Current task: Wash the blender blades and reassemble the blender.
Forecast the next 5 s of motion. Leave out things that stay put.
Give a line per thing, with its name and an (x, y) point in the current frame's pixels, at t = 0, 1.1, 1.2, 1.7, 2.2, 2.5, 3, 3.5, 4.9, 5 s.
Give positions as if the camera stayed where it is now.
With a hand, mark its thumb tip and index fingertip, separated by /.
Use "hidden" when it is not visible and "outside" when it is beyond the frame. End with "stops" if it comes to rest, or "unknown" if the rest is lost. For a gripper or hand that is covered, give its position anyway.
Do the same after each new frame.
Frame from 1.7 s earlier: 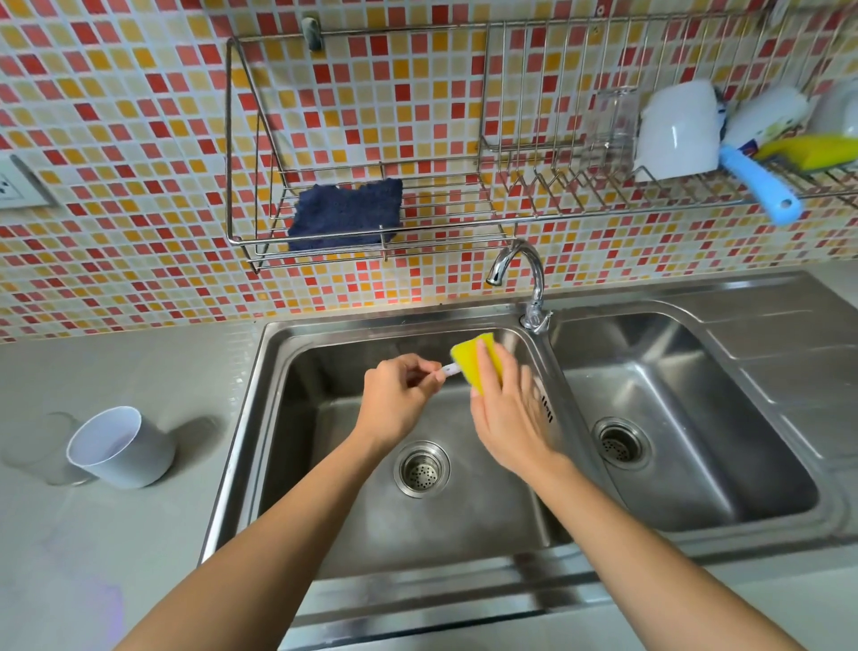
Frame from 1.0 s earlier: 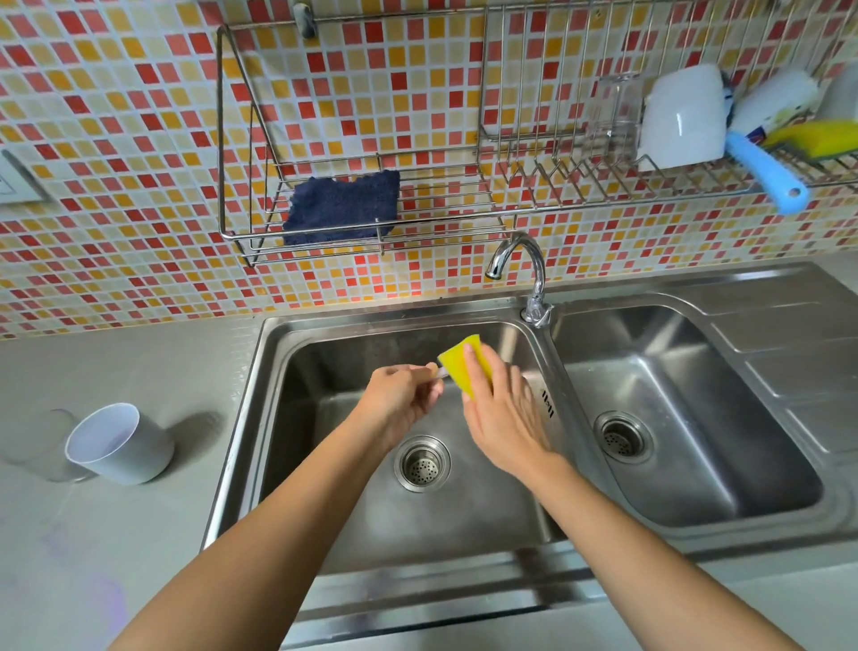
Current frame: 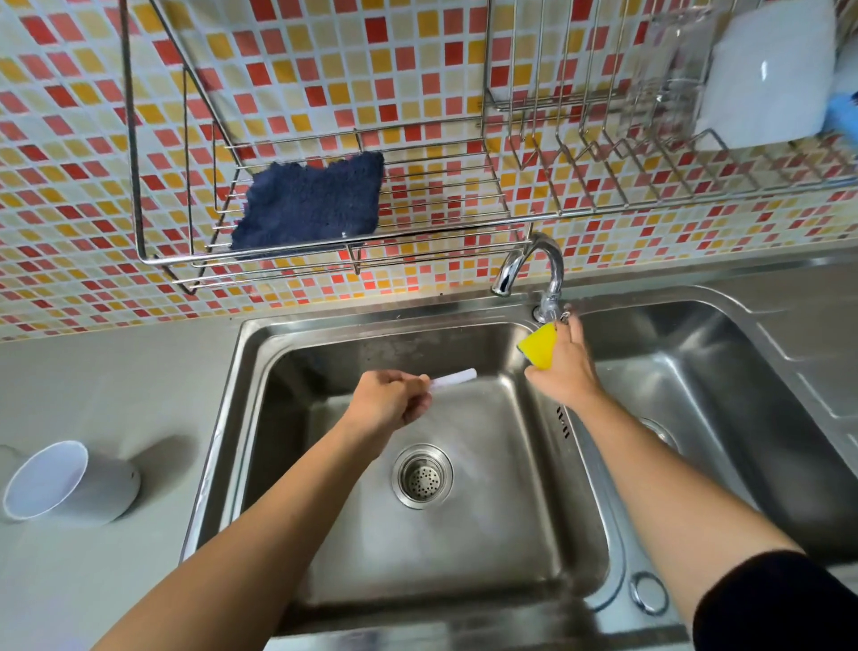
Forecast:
yellow sponge: (540, 346) (517, 340) (510, 347) (515, 371) (532, 345) (513, 343) (519, 333) (502, 341) (541, 331) (539, 328)
white blender blade shaft: (449, 380) (484, 356) (482, 355) (496, 336) (482, 352) (479, 351) (484, 347) (478, 347) (487, 347) (486, 347)
left hand: (429, 377)/(432, 386) (472, 354)/(476, 357) (473, 353)/(477, 357) (499, 335)/(493, 343) (488, 348)/(481, 344) (481, 343)/(491, 344) (472, 348)/(482, 349) (486, 351)/(467, 342) (486, 351)/(494, 352) (492, 354)/(497, 353)
right hand: (527, 370)/(556, 315) (511, 356)/(528, 322) (510, 361)/(524, 326) (510, 385)/(527, 344) (525, 359)/(549, 320) (513, 360)/(533, 317) (512, 351)/(524, 314) (509, 356)/(518, 316) (534, 344)/(561, 299) (538, 337)/(557, 294)

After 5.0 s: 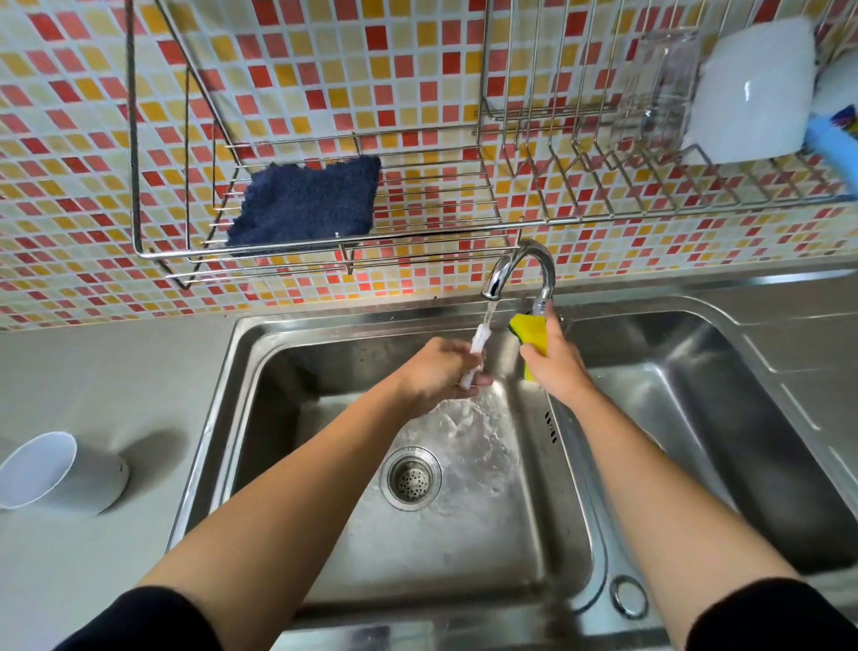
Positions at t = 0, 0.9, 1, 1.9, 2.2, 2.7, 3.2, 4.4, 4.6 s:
yellow sponge: (530, 334) (479, 361) (482, 358) (403, 196) (394, 195) stops
white blender blade shaft: (476, 350) (427, 338) (418, 341) (380, 354) (366, 373) (291, 460) outside (54, 472) (83, 443)
left hand: (481, 358)/(487, 357) (439, 347)/(418, 344) (430, 348)/(411, 348) (387, 363)/(375, 358) (368, 367)/(359, 338) (270, 444)/(276, 434) outside outside/(11, 408) (10, 501)/(28, 424)
right hand: (528, 343)/(548, 301) (482, 351)/(482, 380) (485, 342)/(484, 361) (400, 186)/(413, 156) (396, 174)/(391, 177) (321, 481)/(338, 446) (47, 523)/(119, 452) (7, 526)/(84, 458) (32, 507)/(98, 445)

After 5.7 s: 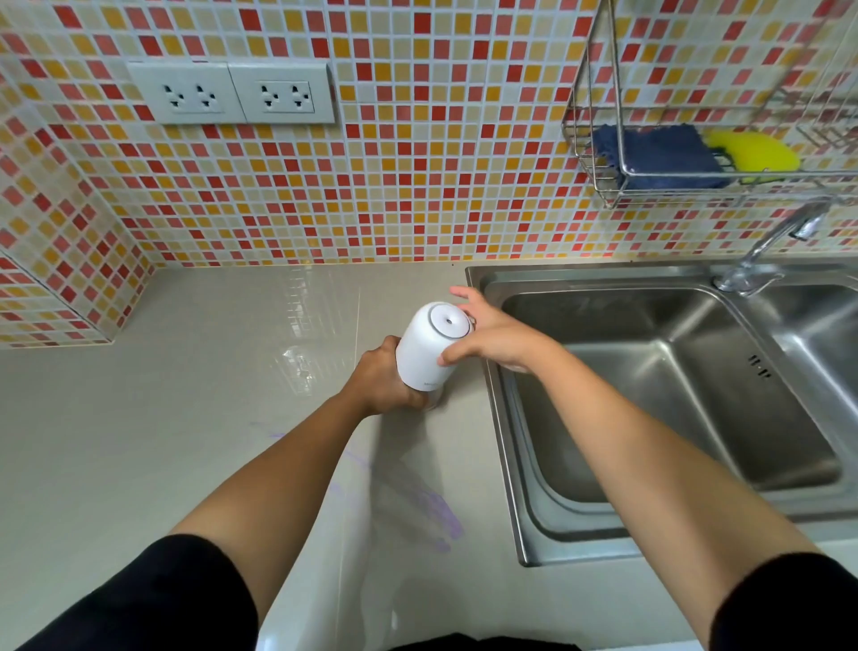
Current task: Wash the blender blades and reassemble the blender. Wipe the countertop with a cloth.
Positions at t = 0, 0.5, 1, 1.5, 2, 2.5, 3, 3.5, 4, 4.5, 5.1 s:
white blender body: (433, 345) (418, 348) (421, 356) (420, 367) stops
dark blue cloth: (660, 157) (660, 157) (660, 157) (660, 157) (660, 157) (660, 157) (667, 154) (722, 41) (375, 311) (294, 514) (140, 504)
left hand: (437, 395)/(407, 351) (437, 403)/(410, 358) (430, 407)/(405, 361) (419, 415)/(409, 365) (405, 299)/(423, 254) (679, 119)/(660, 123) (655, 141)/(620, 142) (712, 9)/outside (347, 262)/(367, 248) (316, 552)/(301, 488) (186, 470)/(170, 443)
right hand: (436, 368)/(445, 300) (408, 368)/(433, 314) (413, 380)/(435, 327) (412, 395)/(433, 339) (478, 317)/(499, 265) (732, 162)/(753, 120) (726, 167)/(741, 119) (724, 173)/(755, 107) (503, 426)/(483, 376) (474, 469)/(470, 424) (472, 471)/(471, 426)

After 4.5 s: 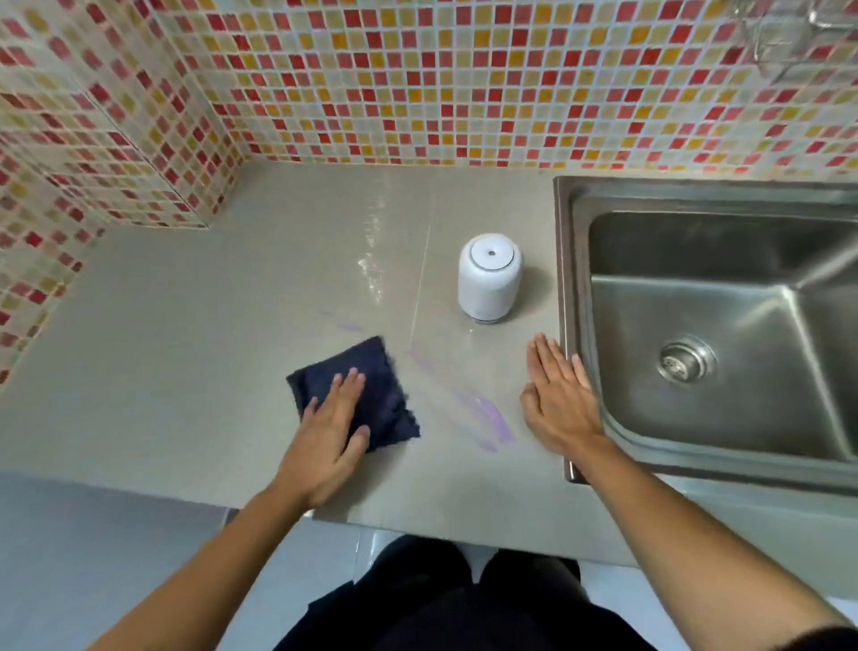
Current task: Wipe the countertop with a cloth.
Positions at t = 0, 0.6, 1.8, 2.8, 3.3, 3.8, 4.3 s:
dark blue cloth: (355, 395) (232, 367) (316, 393) (357, 337) (297, 344) (299, 375) (338, 398)
left hand: (372, 429)/(363, 374) (268, 345)/(255, 321) (340, 391)/(342, 361) (381, 324)/(378, 297) (323, 326)/(322, 307) (321, 364)/(321, 341) (374, 385)/(376, 358)

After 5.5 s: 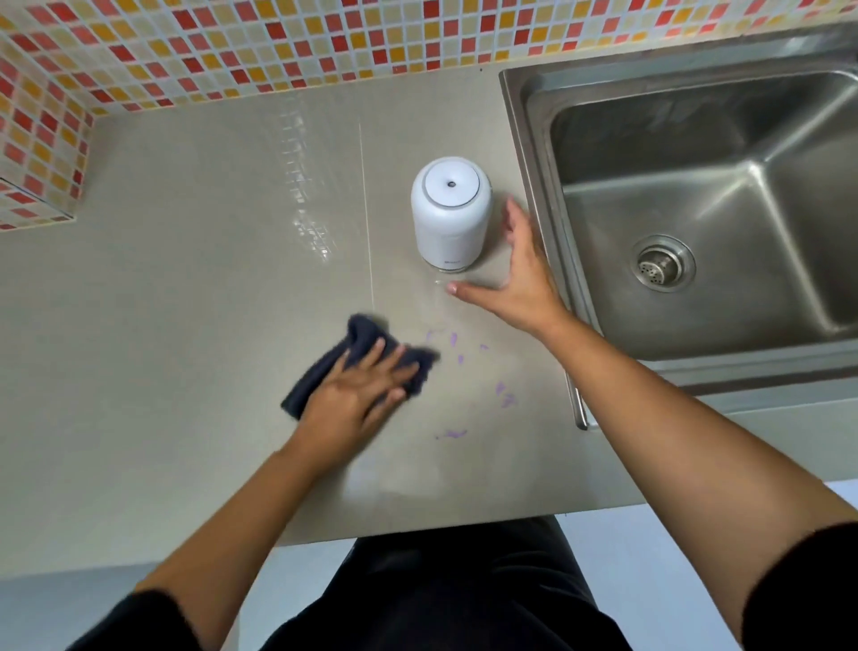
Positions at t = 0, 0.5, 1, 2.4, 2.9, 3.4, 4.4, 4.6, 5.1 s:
white blender body: (450, 213) (515, 89) (530, 125) (494, 135) (428, 168) stops
clear blender cup: (452, 268) (473, 170) hidden hidden hidden (435, 226) stops
dark blue cloth: (359, 366) (369, 209) (358, 262) (438, 339) (346, 333) (244, 325) (436, 504) (420, 455) (425, 503)
left hand: (394, 400)/(401, 370) (402, 207)/(405, 188) (390, 275)/(402, 261) (440, 371)/(461, 360) (370, 353)/(385, 333) (308, 328)/(299, 287) (467, 521)/(474, 473) (475, 455)/(470, 412) (491, 522)/(477, 466)
right hand: (446, 288)/(496, 206) (473, 160)/(529, 85) (492, 190)/(542, 112) (459, 196)/(500, 129) (407, 229)/(443, 160) (532, 391)/(556, 337) (577, 497)/(600, 399) (604, 463)/(601, 399) (609, 462)/(601, 397)

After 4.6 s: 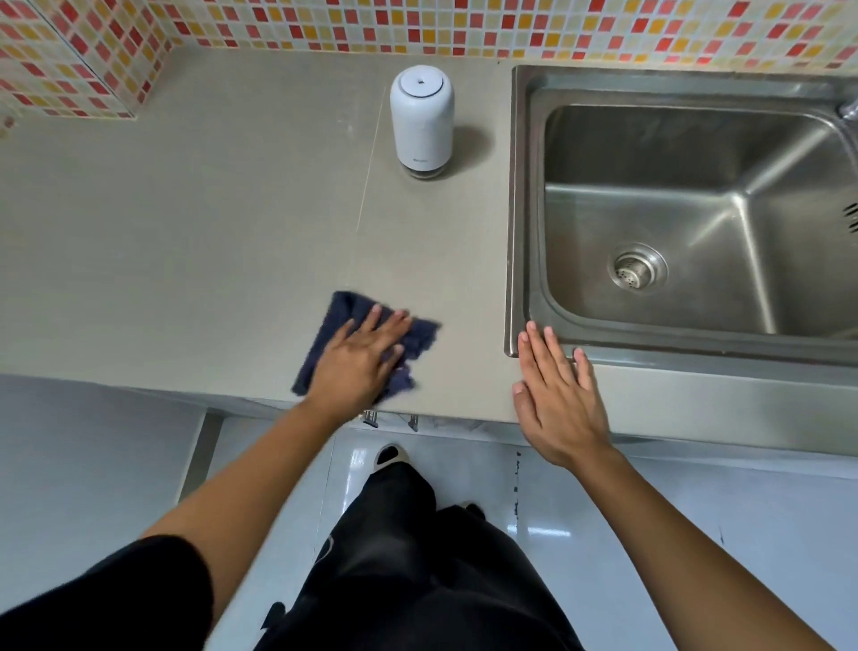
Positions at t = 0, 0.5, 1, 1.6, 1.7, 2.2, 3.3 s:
dark blue cloth: (365, 348) (359, 388) (352, 359) (269, 361) (248, 369) (360, 382) outside
left hand: (410, 357)/(417, 327) (411, 416)/(411, 370) (347, 376)/(360, 327) (278, 368)/(268, 337) (259, 378)/(247, 352) (384, 404)/(373, 355) outside
right hand: (517, 382)/(529, 332) (522, 382)/(529, 331) (481, 363)/(490, 308) (482, 354)/(490, 305) (481, 355)/(488, 304) (459, 328)/(449, 330) outside

